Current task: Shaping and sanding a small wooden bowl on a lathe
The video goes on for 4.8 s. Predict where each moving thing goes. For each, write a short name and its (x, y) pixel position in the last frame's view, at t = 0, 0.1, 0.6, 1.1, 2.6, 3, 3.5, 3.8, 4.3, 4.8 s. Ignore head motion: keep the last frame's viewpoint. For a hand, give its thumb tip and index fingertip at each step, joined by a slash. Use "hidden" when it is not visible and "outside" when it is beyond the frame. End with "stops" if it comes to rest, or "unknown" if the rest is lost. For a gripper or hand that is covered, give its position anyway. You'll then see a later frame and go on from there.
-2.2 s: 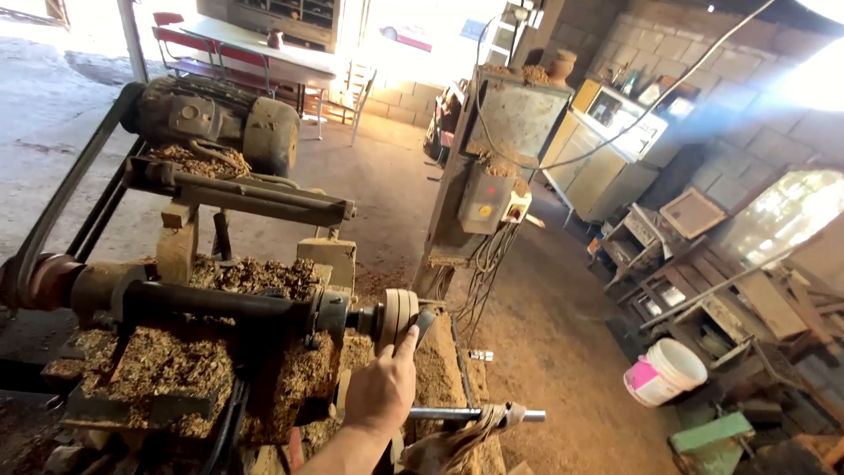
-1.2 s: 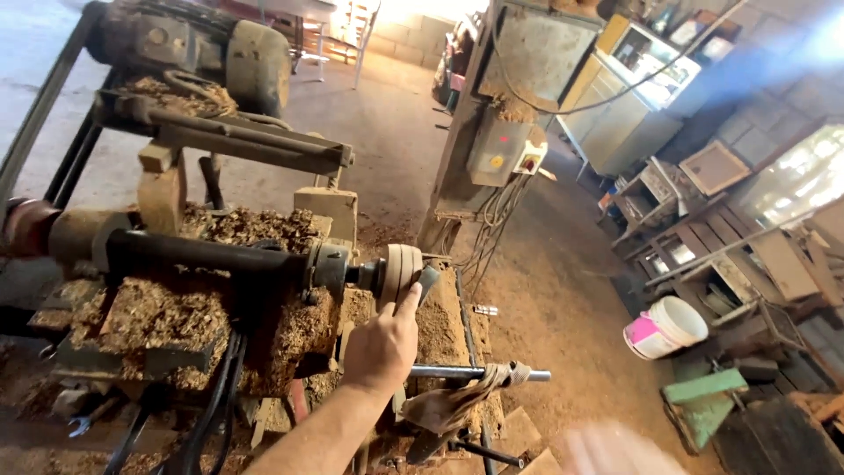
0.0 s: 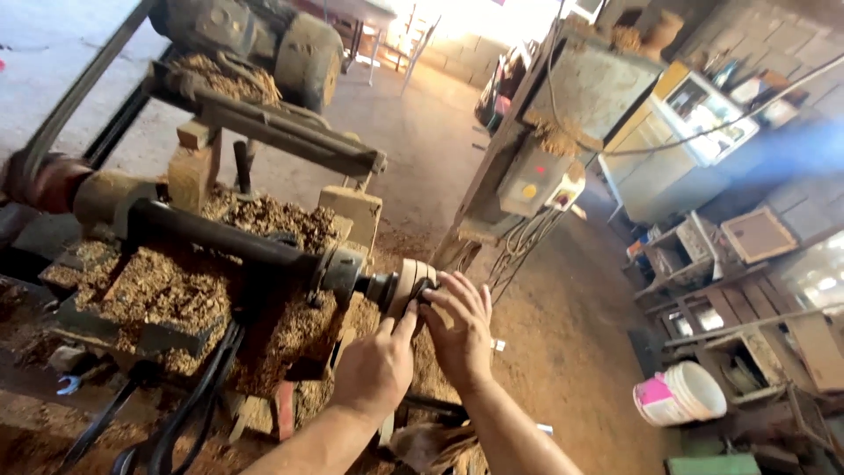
dark sandpaper strip: (421, 292) (419, 286) (394, 287) (396, 285) (422, 283) (415, 283) (418, 284) (415, 279) (423, 289) (412, 289)
right hand: (423, 310)/(424, 294) (417, 305)/(418, 288) (406, 298)/(402, 281) (406, 298)/(401, 280) (426, 295)/(417, 285) (420, 299)/(412, 285) (422, 299)/(412, 284) (425, 291)/(417, 281) (423, 302)/(423, 290) (418, 302)/(417, 289)

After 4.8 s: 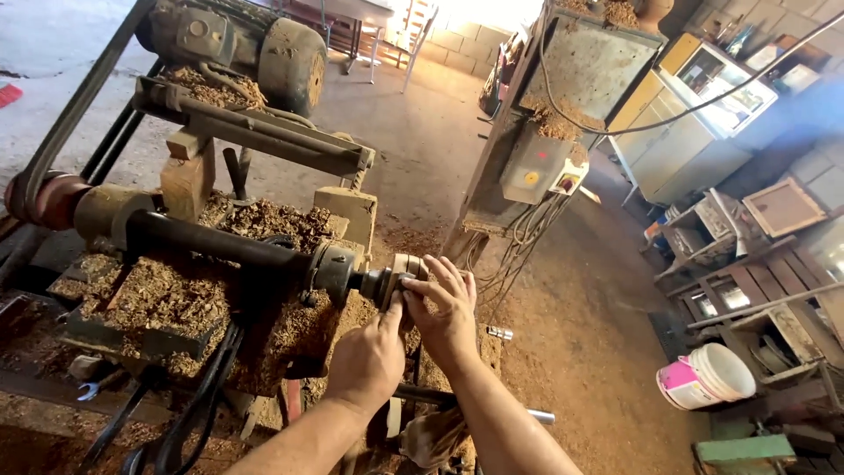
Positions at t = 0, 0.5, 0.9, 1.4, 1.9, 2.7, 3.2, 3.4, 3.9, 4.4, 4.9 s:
dark sandpaper strip: (401, 285) (390, 282) (398, 287) (414, 287) (415, 283) (427, 288) (424, 284) (419, 279) (430, 276) (433, 278) (425, 278)
left hand: (388, 331)/(399, 302) (380, 334)/(390, 301) (385, 332)/(398, 304) (392, 331)/(407, 297) (391, 333)/(407, 293) (401, 330)/(414, 291) (403, 333)/(409, 300) (395, 335)/(405, 298) (408, 329)/(413, 297) (412, 331)/(418, 299) (405, 336)/(409, 298)
right hand: (407, 298)/(405, 285) (397, 293)/(393, 280) (405, 299)/(403, 286) (415, 303)/(414, 298) (418, 294)/(428, 274) (419, 306)/(428, 284) (418, 294)/(426, 281) (416, 287)/(420, 276) (428, 280)/(430, 273) (431, 282)/(436, 274) (426, 280)/(421, 263)

